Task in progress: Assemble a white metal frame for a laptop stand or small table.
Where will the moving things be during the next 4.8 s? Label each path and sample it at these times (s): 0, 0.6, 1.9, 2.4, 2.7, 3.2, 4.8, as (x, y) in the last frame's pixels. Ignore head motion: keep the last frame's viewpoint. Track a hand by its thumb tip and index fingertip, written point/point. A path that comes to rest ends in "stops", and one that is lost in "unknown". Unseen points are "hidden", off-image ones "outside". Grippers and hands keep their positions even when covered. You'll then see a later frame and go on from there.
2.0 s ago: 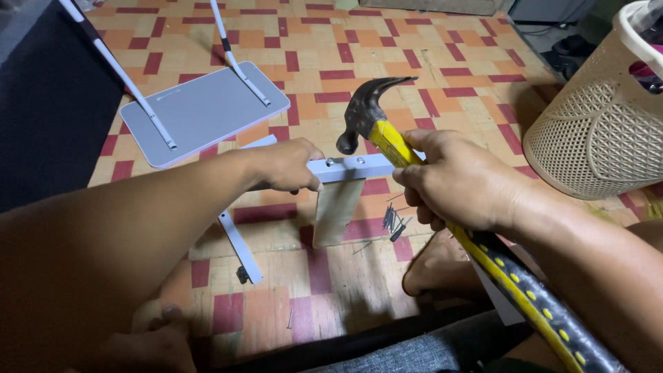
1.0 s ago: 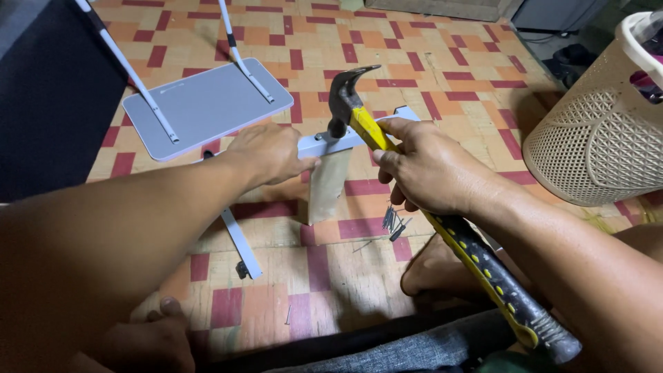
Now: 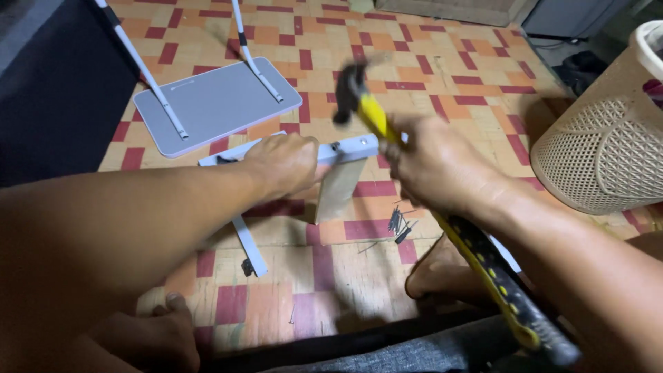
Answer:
claw hammer with yellow and black handle: (445, 216) (445, 209) (455, 159) (467, 194) (462, 215) (436, 204) (437, 190)
left hand: (327, 170)/(304, 162) (325, 169)/(303, 167) (328, 169)/(303, 164) (331, 169)/(322, 158) (322, 166)/(309, 154) (322, 172)/(302, 159) (319, 170)/(286, 167)
right hand: (383, 150)/(378, 145) (376, 135)/(382, 139) (399, 80)/(400, 82) (416, 120)/(418, 87) (391, 144)/(394, 127) (363, 131)/(364, 119) (387, 59)/(395, 66)

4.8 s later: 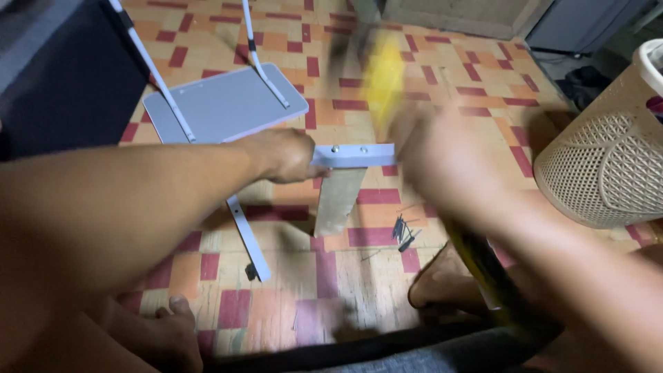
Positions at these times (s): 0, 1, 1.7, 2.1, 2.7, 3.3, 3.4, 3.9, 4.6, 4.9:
claw hammer with yellow and black handle: (445, 197) (437, 220) (465, 202) (463, 201) (442, 219) (439, 212) (439, 213) (436, 219) (422, 214) (448, 139)
white metal stand frame: (342, 155) (344, 159) (343, 158) (338, 147) (333, 146) (328, 138) (327, 137) (332, 149) (326, 154) (333, 151)
left hand: (327, 176)/(295, 172) (329, 177)/(305, 163) (326, 173)/(317, 166) (323, 167)/(316, 154) (315, 167)/(312, 152) (311, 157)/(307, 154) (311, 158)/(305, 152) (307, 172)/(271, 169) (295, 172)/(278, 164) (292, 172)/(278, 170)
right hand: (401, 72)/(407, 79) (372, 163)/(378, 152) (418, 136)/(428, 119) (416, 143)/(426, 119) (386, 166)/(386, 148) (389, 160)/(389, 151) (389, 159)/(391, 145) (382, 167)/(383, 154) (364, 160)/(367, 146) (414, 22)/(405, 48)

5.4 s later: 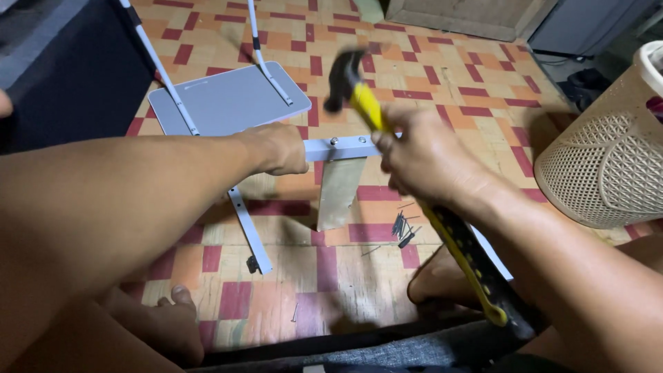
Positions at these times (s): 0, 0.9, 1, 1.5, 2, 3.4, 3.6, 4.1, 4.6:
claw hammer with yellow and black handle: (427, 197) (434, 206) (443, 191) (441, 222) (485, 112) (483, 180) (463, 198) (444, 212) (460, 190)
white metal stand frame: (340, 148) (346, 152) (347, 151) (347, 158) (354, 157) (344, 141) (346, 142) (336, 149) (346, 142)
left hand: (298, 165)/(285, 162) (299, 167)/(290, 161) (300, 165)/(291, 160) (298, 170)/(294, 171) (304, 177)/(289, 175) (334, 158)/(333, 151) (334, 160)/(335, 141) (309, 165)/(301, 163) (326, 157)/(312, 144)
right hand: (369, 141)/(372, 139) (378, 144)/(382, 131) (391, 128)/(390, 105) (380, 169)/(385, 153) outside/(450, 39) (448, 124)/(441, 113) (432, 143)/(425, 120) (401, 163)/(398, 128) (428, 146)/(430, 112)

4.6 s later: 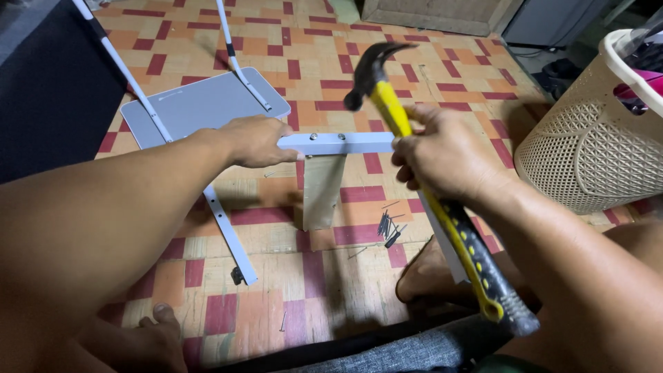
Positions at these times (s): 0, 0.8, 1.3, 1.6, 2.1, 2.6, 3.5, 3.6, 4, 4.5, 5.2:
claw hammer with yellow and black handle: (433, 186) (430, 157) (417, 213) (421, 131) (411, 168) (428, 155) (434, 199) (430, 202) (415, 207) (417, 201) (445, 189)
white metal stand frame: (321, 144) (325, 147) (321, 148) (323, 148) (325, 147) (330, 158) (324, 139) (323, 142) (322, 145) (328, 147) (326, 155)
left hand: (301, 160)/(287, 147) (279, 158)/(270, 159) (269, 155)/(267, 158) (269, 154)/(267, 161) (273, 158)/(273, 156) (318, 172)/(313, 159) (297, 165)/(271, 158) (297, 166)/(271, 156) (295, 166)/(275, 151) (296, 171)/(281, 156) (320, 167)/(314, 157)
right hand: (398, 145)/(399, 110) (384, 70)/(378, 78) (362, 164)/(366, 150) (374, 7)/(371, 29) (365, 114)/(360, 96) (388, 92)/(392, 50) (390, 144)/(389, 115) (383, 145)/(380, 123) (364, 161)/(360, 132) (366, 116)/(362, 97) (402, 129)/(401, 119)

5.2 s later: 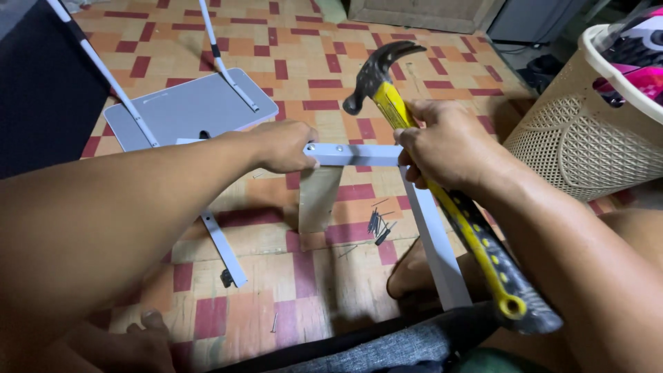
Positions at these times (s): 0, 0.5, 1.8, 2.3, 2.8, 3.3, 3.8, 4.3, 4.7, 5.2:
claw hammer with yellow and black handle: (440, 186) (444, 169) (466, 186) (362, 268) stops
left hand: (315, 167)/(309, 157) (328, 166)/(318, 157) (307, 166)/(309, 161) (314, 168)/(313, 159) (320, 168)/(313, 147) (306, 157)/(314, 141) (304, 171)/(296, 158) (314, 173)/(297, 152) (305, 165)/(293, 150) (300, 168)/(296, 155)
right hand: (396, 128)/(395, 117) (403, 118)/(405, 97) (479, 195)/(479, 190) (404, 128)/(394, 140) (383, 163)/(398, 139) (390, 162)/(405, 147) (385, 240)/(383, 234) (371, 233)/(363, 228) (363, 219)/(365, 221) (358, 100)/(355, 104)

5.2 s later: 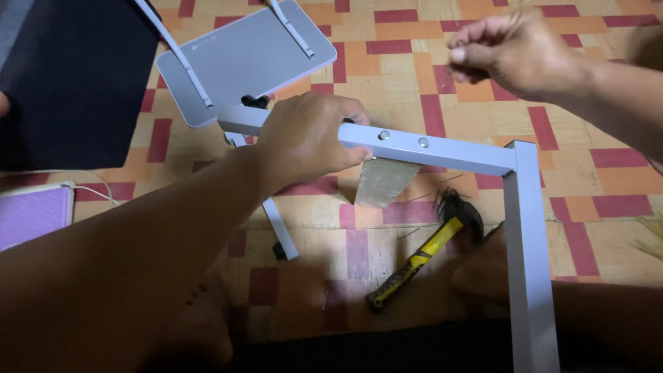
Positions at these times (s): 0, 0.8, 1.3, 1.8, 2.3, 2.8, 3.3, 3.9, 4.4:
claw hammer with yellow and black handle: (427, 253) (427, 253) (427, 253) (427, 253) (427, 253) (427, 253) (427, 253) (427, 253) (423, 268)
white metal stand frame: (394, 144) (380, 153) (389, 147) (391, 143) (393, 147) (394, 139) (394, 138) (398, 144) (397, 162)
small metal nail: (457, 46) (496, 116) (426, 138) (382, 119) (381, 125) (383, 116) (381, 113) (385, 115) (385, 131)
left hand: (364, 157)/(359, 137) (346, 163)/(342, 154) (358, 171)/(360, 148) (360, 162)/(363, 143) (366, 153)/(375, 130) (374, 121)/(379, 114) (371, 124)/(376, 117) (383, 123)/(373, 123) (375, 139)/(373, 138)
right hand: (456, 47)/(450, 53) (550, 72)/(551, 70) (440, 128)/(434, 133) (390, 100)/(389, 104) (388, 122)/(384, 119) (390, 111)/(390, 117) (384, 112)/(389, 120) (390, 166)/(384, 163) (283, 245)/(276, 251)

